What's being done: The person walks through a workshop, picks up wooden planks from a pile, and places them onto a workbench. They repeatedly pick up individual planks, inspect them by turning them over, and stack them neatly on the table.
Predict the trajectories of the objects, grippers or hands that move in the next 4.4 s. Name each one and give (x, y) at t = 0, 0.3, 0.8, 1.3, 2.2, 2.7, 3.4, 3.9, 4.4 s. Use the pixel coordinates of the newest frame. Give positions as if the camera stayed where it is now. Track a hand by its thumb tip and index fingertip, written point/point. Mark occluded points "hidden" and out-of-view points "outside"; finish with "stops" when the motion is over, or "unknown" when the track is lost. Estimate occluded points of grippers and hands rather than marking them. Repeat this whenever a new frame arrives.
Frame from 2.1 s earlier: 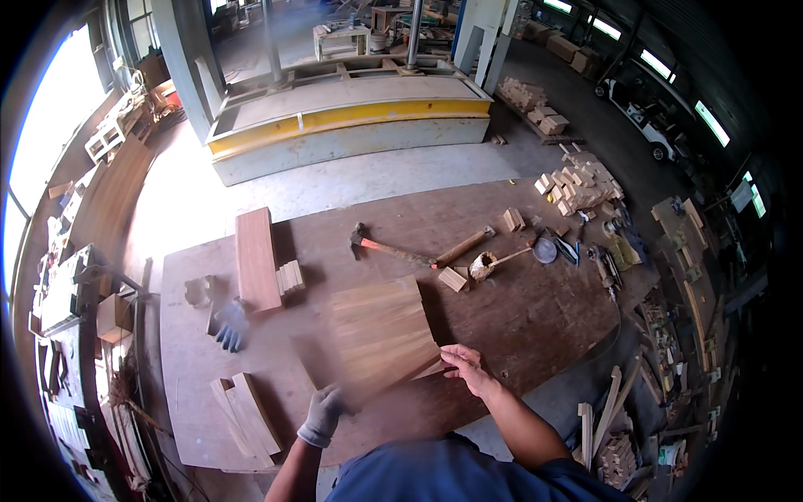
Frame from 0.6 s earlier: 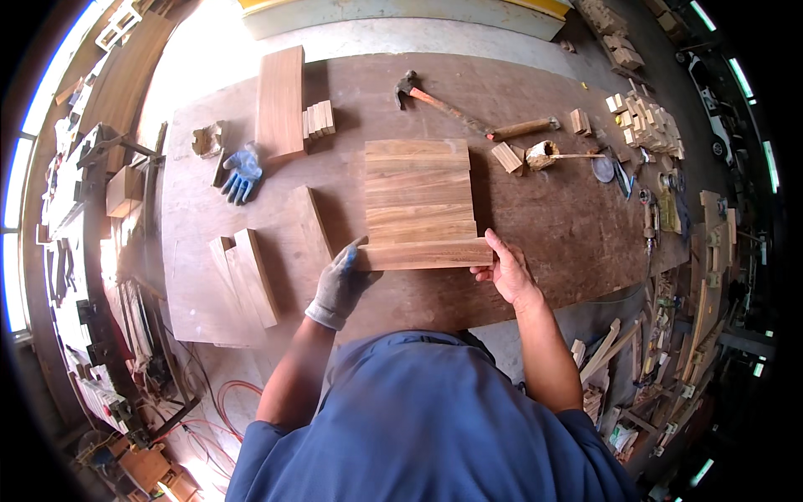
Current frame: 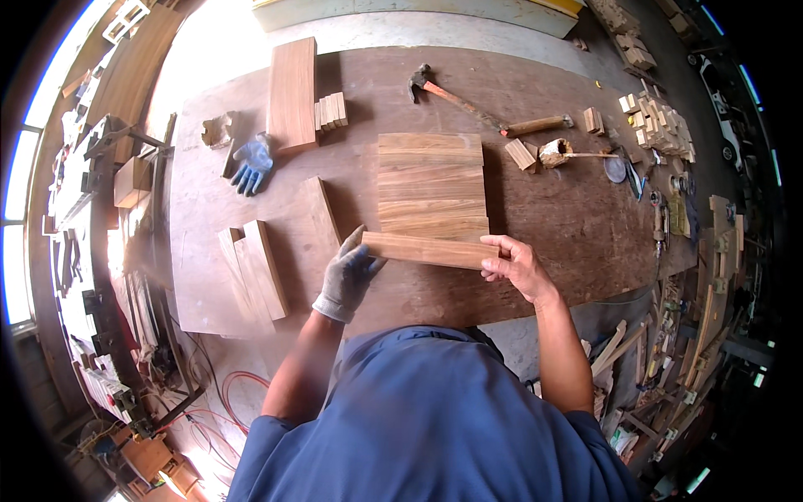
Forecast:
short wooden plank with reddish grain: (430, 251) (435, 253) (436, 275) (437, 265) (436, 234) (435, 224) stops
short brown wooden plank: (320, 220) (320, 220) (320, 220) (320, 220) (320, 220) (312, 219) (381, 245) (432, 277) (439, 257)
row of side-by-side wooden planks: (432, 186) (432, 186) (432, 186) (432, 192) (431, 166) (431, 156) stops
left hand: (369, 253)/(369, 230) (381, 268)/(377, 232) (385, 294)/(382, 266) (389, 281)/(375, 258) (384, 247)/(380, 230) (353, 235)/(318, 215) (388, 277)/(378, 265) (409, 281)/(415, 271) (383, 250)/(384, 238)
right hand: (487, 260)/(484, 241) (488, 269)/(490, 240) (482, 283)/(487, 259) (474, 279)/(489, 256) (464, 249)/(476, 231) (472, 250)/(486, 236) (449, 251)/(449, 250) (459, 251)/(458, 252) (491, 238)/(480, 244)

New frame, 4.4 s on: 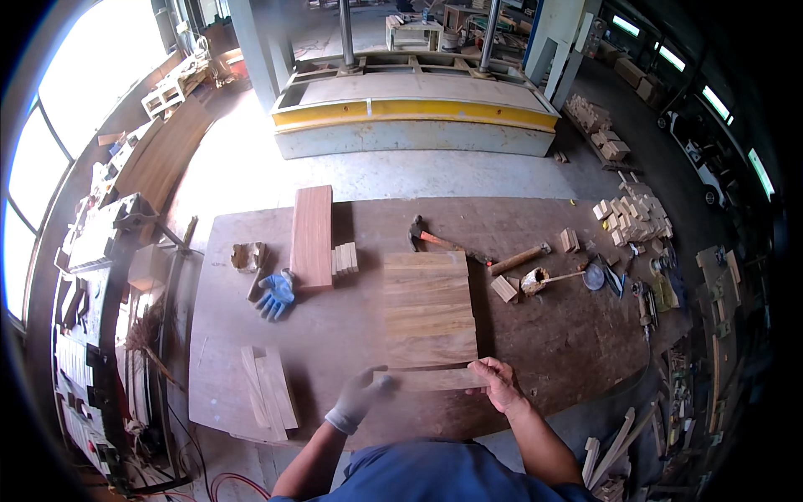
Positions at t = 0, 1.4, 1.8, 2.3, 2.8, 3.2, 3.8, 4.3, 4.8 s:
left hand: (387, 378)/(387, 368) (365, 369)/(376, 364) (367, 370)/(377, 362) (378, 380)/(377, 368) (377, 380)/(373, 365) (376, 386)/(375, 379) (373, 390)/(371, 367) (378, 399)/(377, 378) (380, 383)/(377, 367)
right hand: (479, 363)/(471, 369) (484, 360)/(474, 373) (485, 361)/(477, 371) (492, 355)/(477, 364) (483, 372)/(478, 362) (478, 384)/(478, 358) (478, 387)/(476, 365) (474, 390)/(478, 371) (453, 384)/(469, 364)

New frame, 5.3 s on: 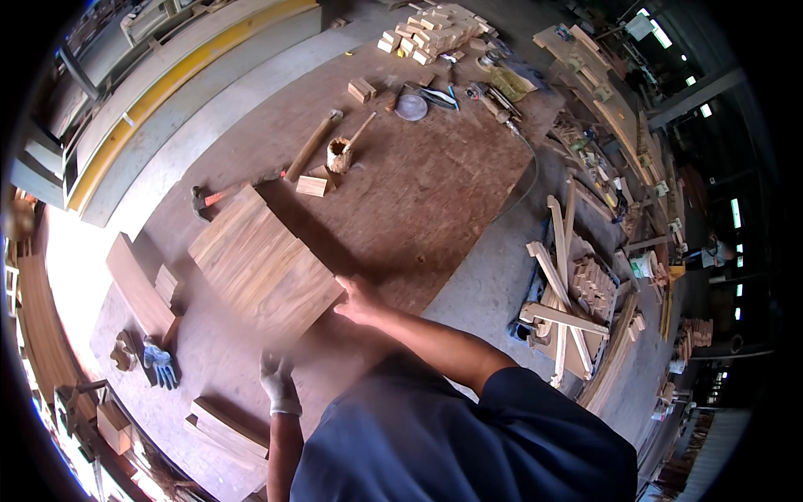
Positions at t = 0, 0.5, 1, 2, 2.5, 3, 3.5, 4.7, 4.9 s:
left hand: (287, 356)/(272, 344) (281, 349)/(268, 336) (285, 332)/(277, 322) (294, 331)/(290, 321) (293, 335)/(290, 325) (300, 349)/(297, 342) (360, 389)/(358, 388) (423, 420)/(419, 416) (441, 446)/(437, 438)
right hand: (339, 307)/(340, 275) (317, 300)/(324, 273) (319, 263)/(312, 282) (349, 343)/(353, 307) (372, 371)/(373, 358) (397, 419)/(404, 413) (386, 489)/(381, 493) outside outside

